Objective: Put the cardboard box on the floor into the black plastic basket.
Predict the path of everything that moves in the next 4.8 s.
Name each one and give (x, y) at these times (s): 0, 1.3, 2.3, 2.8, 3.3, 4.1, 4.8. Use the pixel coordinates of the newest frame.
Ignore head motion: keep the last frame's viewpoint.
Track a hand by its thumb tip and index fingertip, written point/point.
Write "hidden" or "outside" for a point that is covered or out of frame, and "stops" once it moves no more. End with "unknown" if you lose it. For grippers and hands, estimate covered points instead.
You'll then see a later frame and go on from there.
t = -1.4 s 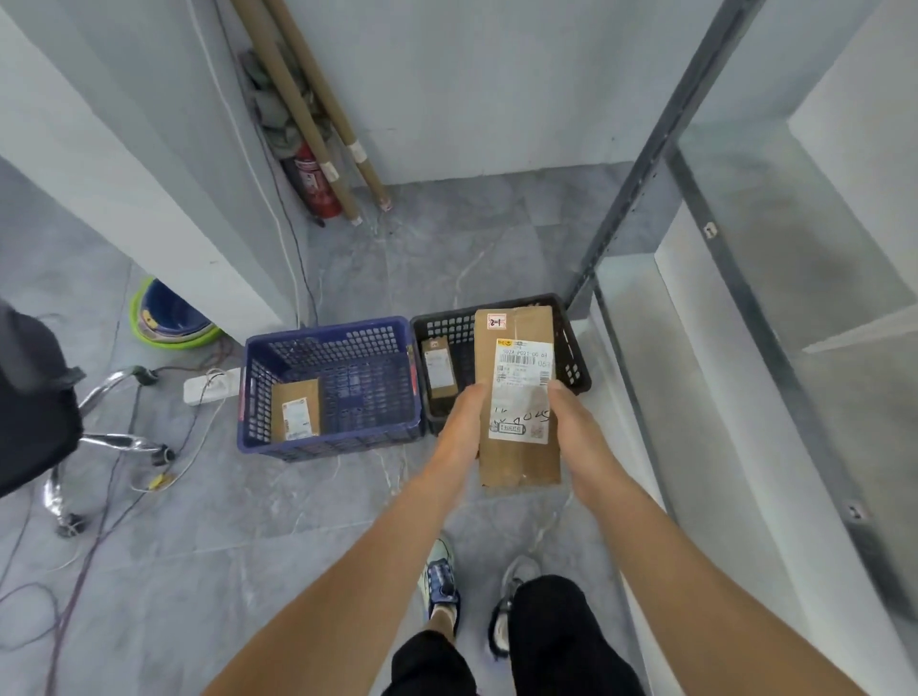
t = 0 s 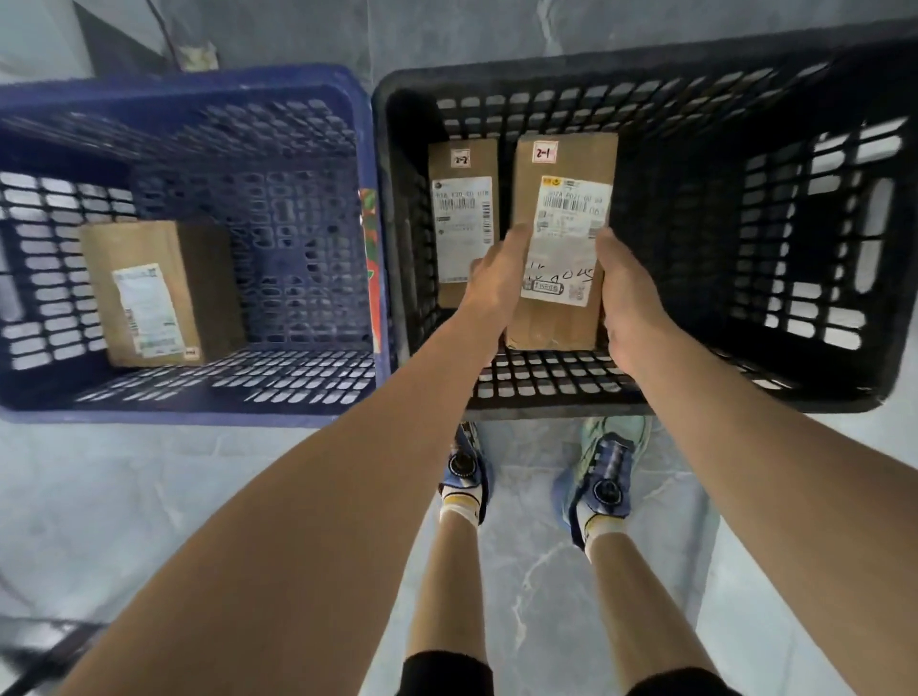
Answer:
long cardboard box with yellow-marked, handwritten label: (561, 241) (587, 223) hidden hidden hidden hidden hidden
left hand: (537, 208)/(528, 245) (582, 34)/(535, 91) unknown
right hand: (601, 237)/(572, 240) outside/(729, 42) unknown

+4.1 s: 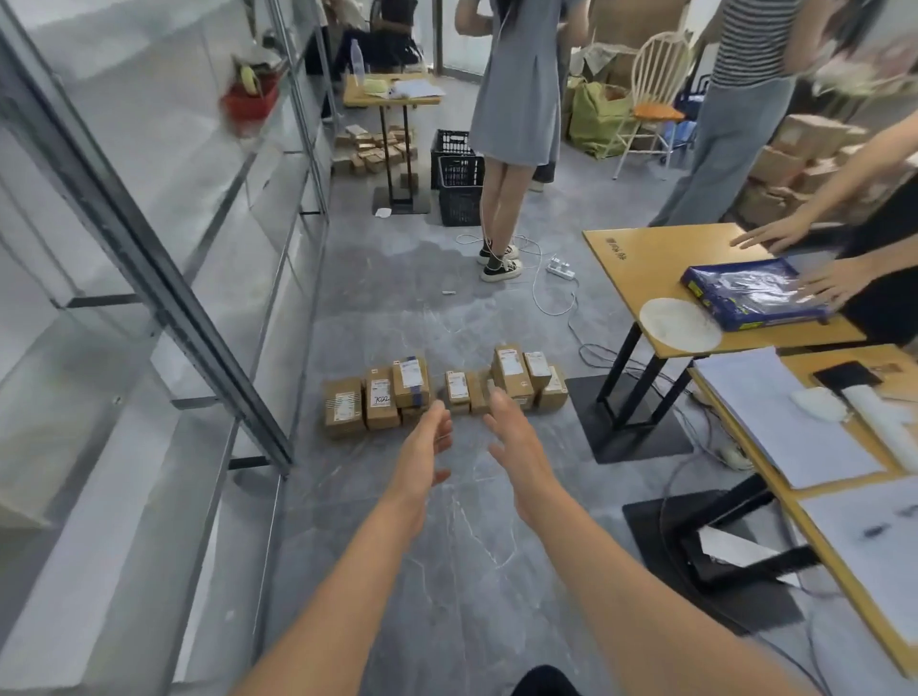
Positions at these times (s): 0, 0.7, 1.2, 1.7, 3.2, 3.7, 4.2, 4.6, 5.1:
long cardboard box with white barcode label: (511, 373) (511, 373) (511, 373) (511, 373) (492, 321) (460, 215) (422, 123) (380, 142) (323, 333)
left hand: (438, 405)/(454, 413) (518, 319)/(519, 339) (515, 306)/(515, 325) (503, 309)/(501, 330) (481, 308)/(489, 315) (449, 203)/(451, 206) (422, 106)/(422, 107) (388, 124)/(377, 125) (360, 316)/(331, 312)
right hand: (489, 389)/(490, 380) (566, 310)/(562, 323) (559, 294)/(559, 306) (542, 310)/(544, 321) (506, 309)/(497, 319) (476, 189)/(464, 206) (444, 102)/(425, 116) (407, 101)/(376, 130) (335, 268)/(320, 313)

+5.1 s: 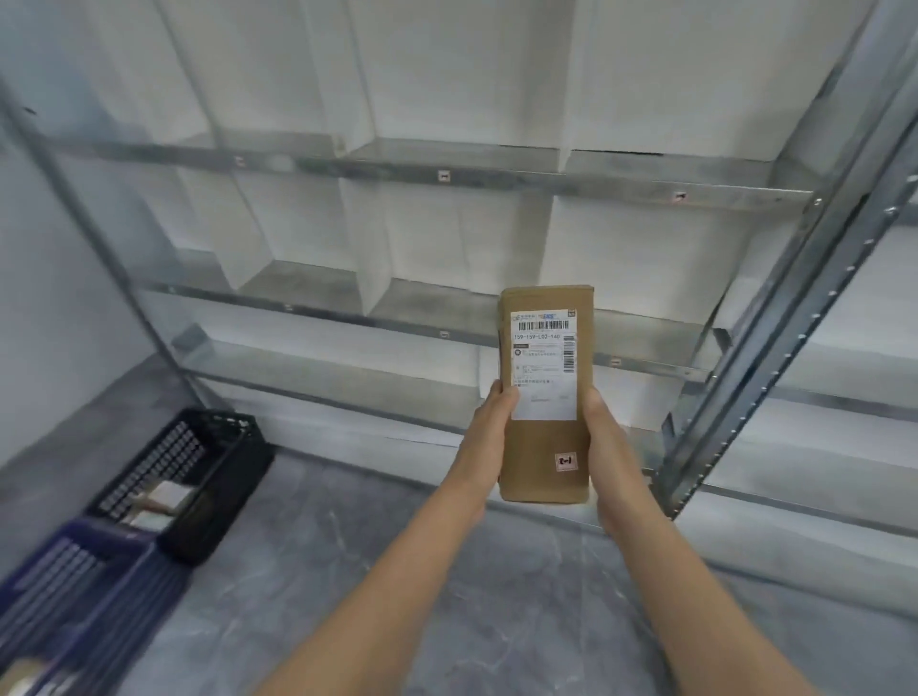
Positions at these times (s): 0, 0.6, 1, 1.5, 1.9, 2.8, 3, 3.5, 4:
long cardboard box with white barcode label: (545, 395) (252, 368) (192, 346) (135, 352) (108, 362) (132, 405) (149, 431) (168, 462) (172, 467)
left hand: (513, 387)/(536, 379) (218, 370)/(236, 360) (167, 346)/(174, 343) (110, 352)/(122, 362) (85, 364)/(104, 370) (114, 398)/(129, 424) (132, 424)/(149, 447) (157, 456)/(170, 473) (176, 467)/(169, 478)
right hand: (592, 382)/(553, 383) (290, 352)/(263, 364) (226, 332)/(206, 348) (158, 335)/(145, 353) (132, 348)/(124, 364) (151, 394)/(146, 407) (166, 420)/(165, 431) (183, 451)/(178, 462) (177, 456)/(184, 471)

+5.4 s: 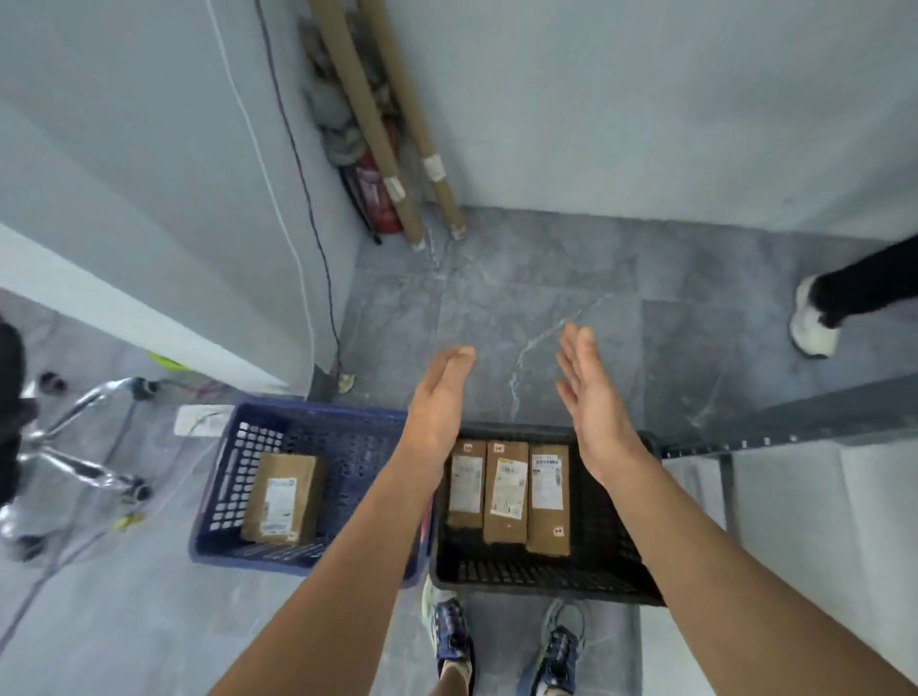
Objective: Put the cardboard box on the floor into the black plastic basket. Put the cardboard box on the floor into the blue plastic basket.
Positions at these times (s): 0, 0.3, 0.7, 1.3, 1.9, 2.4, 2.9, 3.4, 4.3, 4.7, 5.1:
left hand: (474, 347)/(472, 349) (494, 165)/(481, 182) outside unknown
right hand: (581, 336)/(565, 324) (748, 137)/(662, 149) unknown

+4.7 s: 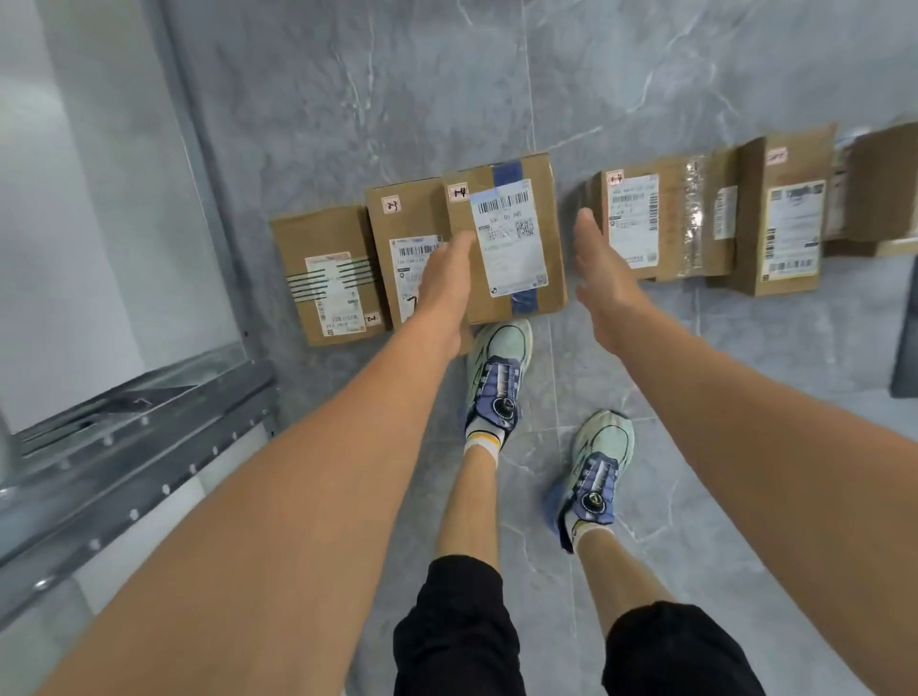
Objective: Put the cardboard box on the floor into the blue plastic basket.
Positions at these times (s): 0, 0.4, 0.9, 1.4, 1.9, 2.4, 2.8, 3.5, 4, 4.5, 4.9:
cardboard box with blue tape: (506, 240) (507, 246) (872, 41) hidden hidden hidden hidden outside outside outside outside
left hand: (474, 239)/(489, 250) (470, 217)/(476, 234) unknown
right hand: (583, 209)/(573, 228) (570, 212)/(529, 228) outside unknown

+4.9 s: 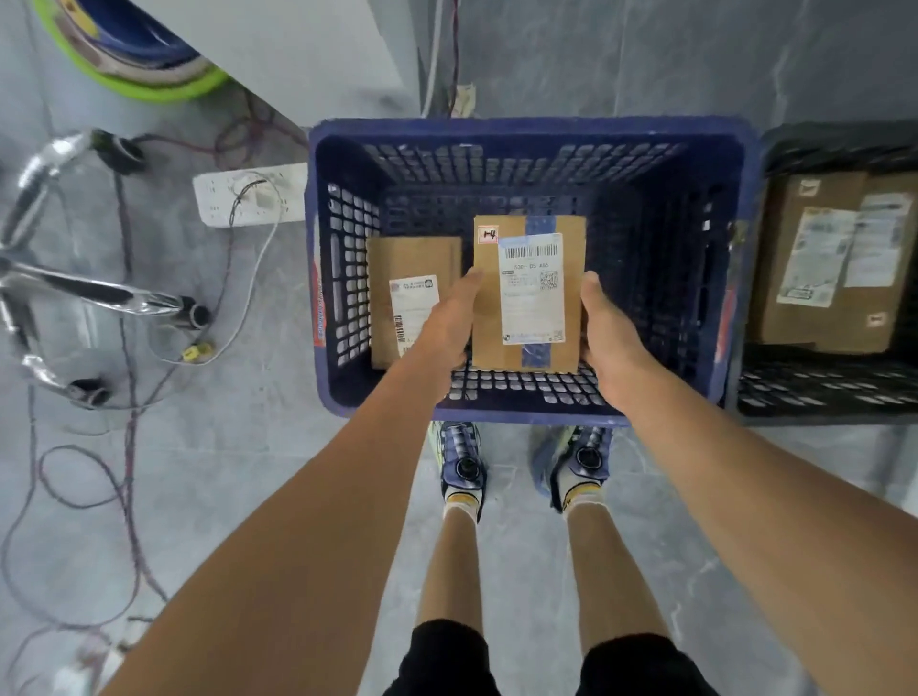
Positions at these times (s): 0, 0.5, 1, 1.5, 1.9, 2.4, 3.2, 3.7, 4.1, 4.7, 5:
cardboard box with blue tape: (529, 293) (502, 304) (501, 305) (541, 323) (541, 323) (541, 323) hidden hidden hidden hidden hidden
left hand: (482, 263)/(477, 294) (489, 307)/(483, 315) (491, 316)/(491, 328) (538, 208)/(517, 229) unknown
right hand: (583, 273)/(561, 290) (545, 287)/(532, 305) (534, 294)/(530, 299) (690, 201)/(637, 211) unknown

